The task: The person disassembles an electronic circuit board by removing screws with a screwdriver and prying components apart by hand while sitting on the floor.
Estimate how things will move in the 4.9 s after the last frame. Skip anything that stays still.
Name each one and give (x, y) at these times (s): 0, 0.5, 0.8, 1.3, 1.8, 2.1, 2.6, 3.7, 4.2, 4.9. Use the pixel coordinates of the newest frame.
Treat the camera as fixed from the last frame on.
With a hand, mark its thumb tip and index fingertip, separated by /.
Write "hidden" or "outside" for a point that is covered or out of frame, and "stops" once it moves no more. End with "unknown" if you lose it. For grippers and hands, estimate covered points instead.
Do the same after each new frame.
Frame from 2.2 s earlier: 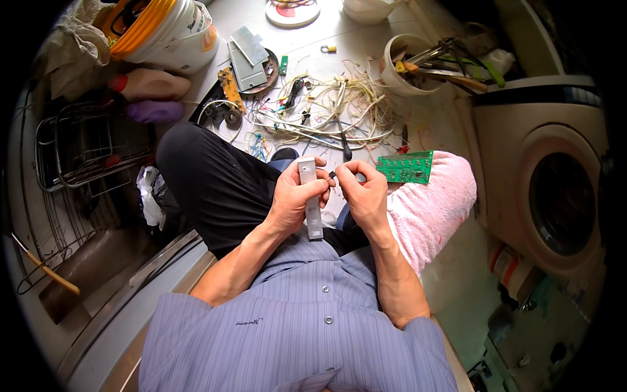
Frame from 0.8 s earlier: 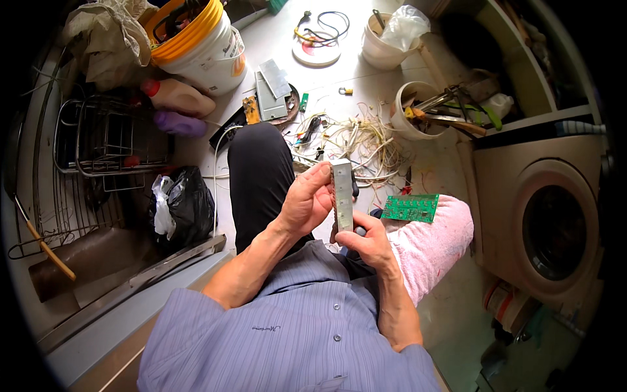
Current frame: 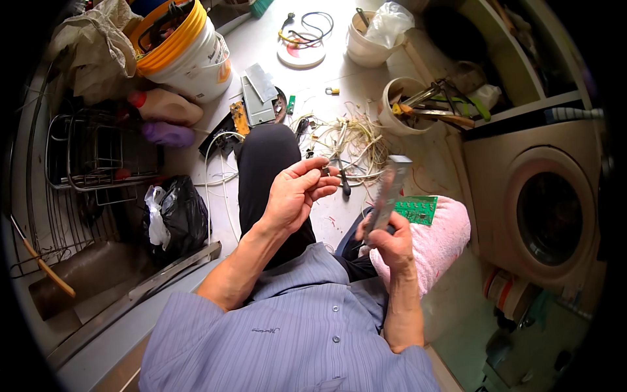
finned aluminum heat sink: (386, 198) (426, 154) (403, 141) (388, 143) (387, 142) (385, 141) (383, 141) (382, 140) (381, 139) (410, 130)
small black transistor: (325, 171) (277, 144) hidden hidden hidden hidden hidden hidden hidden (275, 135)
left hand: (318, 169)/(327, 160) (271, 148)/(274, 139) (251, 170)/(251, 167) (245, 167)/(243, 166) (246, 168)/(244, 166) (247, 165)/(246, 164) (248, 167)/(248, 167) (240, 172)/(239, 171) (242, 170)/(241, 170) (266, 137)/(267, 135)
right hand: (371, 232)/(368, 221) (407, 189)/(405, 180) (392, 170)/(389, 166) (380, 170)/(378, 168) (379, 169)/(377, 168) (378, 169)/(377, 169) (377, 167)/(376, 167) (376, 166)/(375, 167) (375, 165)/(374, 166) (382, 161)/(386, 150)

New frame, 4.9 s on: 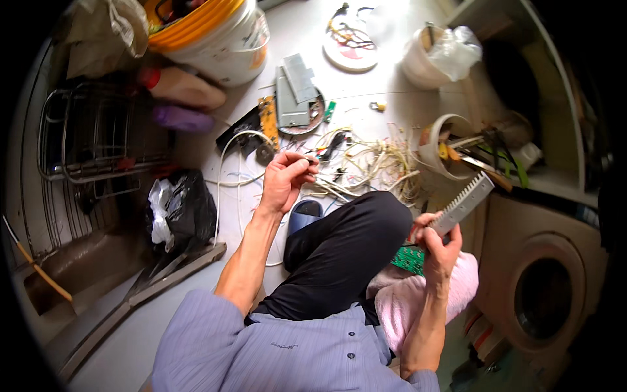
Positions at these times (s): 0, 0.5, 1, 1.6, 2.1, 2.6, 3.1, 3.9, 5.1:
finned aluminum heat sink: (462, 205) (480, 282) (479, 305) (469, 302) (468, 320) (487, 348) (402, 301) (405, 265) (434, 240)
dark-handled screwdriver: hidden (448, 312) (433, 336) (415, 340) (412, 354) (434, 361) hidden hidden hidden
small black transistor: (313, 162) (422, 296) (429, 318) (418, 320) (424, 332) hidden hidden hidden hidden
left hand: (303, 162)/(304, 159) (414, 295)/(422, 292) (424, 316)/(423, 316) (415, 315)/(413, 319) (423, 325)/(418, 329) (445, 340)/(444, 338) (430, 302)/(431, 300) (419, 295)/(420, 292) (384, 209)/(383, 205)
right hand: (425, 229)/(432, 217) (429, 299)/(437, 292) (435, 321)/(442, 313) (428, 319)/(432, 311) (434, 335)/(434, 326) (460, 352)/(462, 345) (387, 297)/(386, 298) (390, 267)/(390, 268) (419, 247)/(418, 248)

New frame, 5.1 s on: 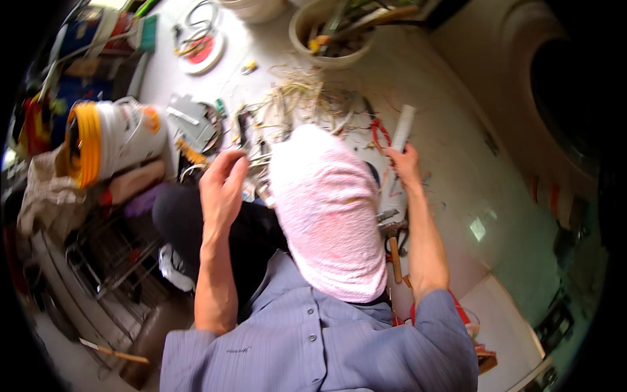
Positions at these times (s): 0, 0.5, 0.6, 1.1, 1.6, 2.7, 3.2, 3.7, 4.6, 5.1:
finned aluminum heat sink: (402, 130) (441, 120) (434, 120) (411, 140) (351, 190) (310, 160) (297, 167) (293, 172) (285, 169) (252, 147)
large green and beige circuit board: (298, 220) (298, 220) (259, 223) (239, 226) (201, 250) (173, 244) (190, 216) (204, 201) (215, 211) (188, 230)
dark-handled screwdriver: hidden (414, 190) (409, 196) (393, 224) hidden hidden hidden hidden hidden hidden
left hand: (244, 159)/(247, 154) (275, 163)/(283, 151) (287, 166)/(289, 148) (286, 182)/(284, 137) (236, 159)/(269, 129) (245, 179)/(260, 156) (249, 179)/(253, 160) (249, 179)/(254, 162) (259, 181)/(279, 156) (193, 174)/(246, 134)
right hand: (388, 149)/(392, 150) (410, 154)/(416, 151) (402, 160)/(408, 156) (381, 193)/(386, 184) (355, 238)/(346, 229) (365, 175)/(332, 159) (333, 177)/(318, 157) (319, 191)/(314, 171) (303, 194)/(306, 173) (280, 214)/(281, 200)

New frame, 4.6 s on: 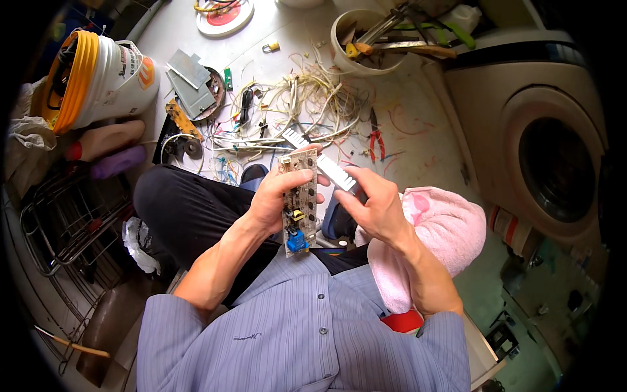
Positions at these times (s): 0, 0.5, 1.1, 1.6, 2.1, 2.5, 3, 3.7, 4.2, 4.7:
finned aluminum heat sink: (323, 164) (316, 146) (149, 132) (198, 166) (197, 160) (195, 168) (195, 101) (214, 84) (214, 90) (214, 90)
large green and beige circuit board: (299, 200) (302, 190) (367, 160) (350, 147) (337, 144) (339, 143) (341, 145) (345, 159) (340, 157) (343, 152)
left hand: (309, 172)/(320, 149) (257, 147)/(309, 119) (154, 136)/(157, 110) (202, 165)/(206, 163) (204, 164)/(207, 163) (198, 168)/(203, 167) (202, 111)/(204, 112) (215, 96)/(212, 96) (207, 112)/(207, 106) (189, 120)/(187, 119)
right hand: (342, 193)/(347, 173) (319, 208)/(314, 194) (369, 186)/(370, 180) (355, 169)/(356, 163) (343, 166)/(345, 161) (344, 168)/(346, 166) (346, 168)/(348, 163) (350, 173)/(348, 164) (343, 173)/(345, 166) (344, 171)/(344, 163)

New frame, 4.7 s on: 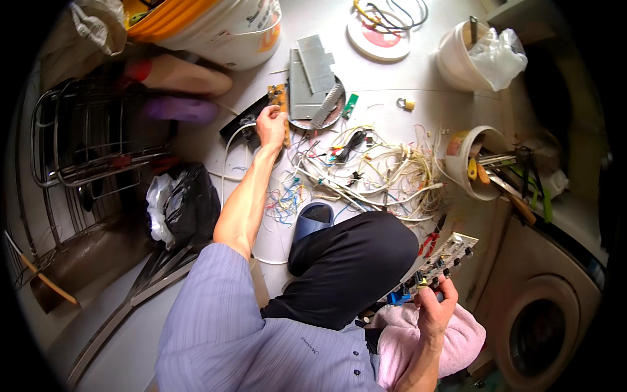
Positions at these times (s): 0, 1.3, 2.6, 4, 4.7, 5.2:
large green and beige circuit board: (429, 271) (428, 262) (446, 267) (419, 199) (428, 223) (453, 244)
dark-handled screwdriver: hidden hidden hidden hidden (395, 257) (440, 281)
left hand: (283, 114)/(280, 111) (266, 159)/(265, 155) (387, 201)/(401, 172) (442, 202)/(433, 172) (436, 228)/(433, 207) (459, 251)/(468, 223)
right hand: (422, 288)/(425, 281) (422, 281)/(423, 274) (430, 294)/(430, 285) (379, 285)/(376, 284) (398, 230)/(395, 230) (447, 266)/(444, 262)

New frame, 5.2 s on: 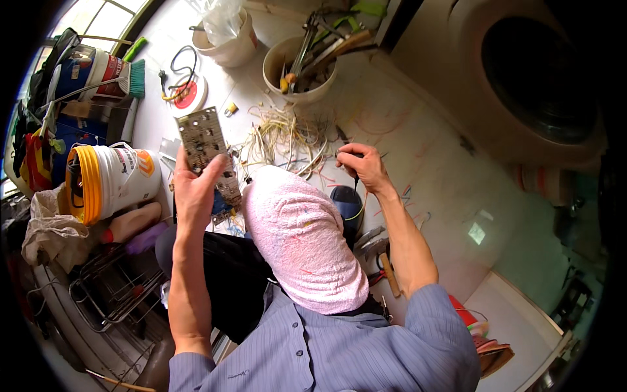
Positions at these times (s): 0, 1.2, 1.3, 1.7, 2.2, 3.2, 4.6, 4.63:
large green and beige circuit board: (210, 161) (236, 227) (237, 228) (235, 233) (240, 237) (236, 241) (238, 232) (238, 232)
dark-handled screwdriver: (357, 174) (280, 213) (281, 215) (283, 215) (280, 219) (269, 202) stops
small black transistor: hidden (242, 198) (243, 200) (246, 205) (251, 212) stops
left hand: (220, 157)/(208, 140) (238, 202)/(244, 202) (238, 203)/(246, 204) (240, 206)/(248, 208) (247, 218)/(254, 216) (246, 223)/(252, 223) (243, 219)/(249, 216) (243, 219)/(250, 217)
right hand: (339, 159)/(337, 158) (241, 200)/(248, 206) (243, 201)/(250, 209) (247, 205)/(255, 213) (251, 211)/(256, 219) (252, 217)/(262, 227) (251, 215)/(258, 211) (252, 215)/(258, 210)

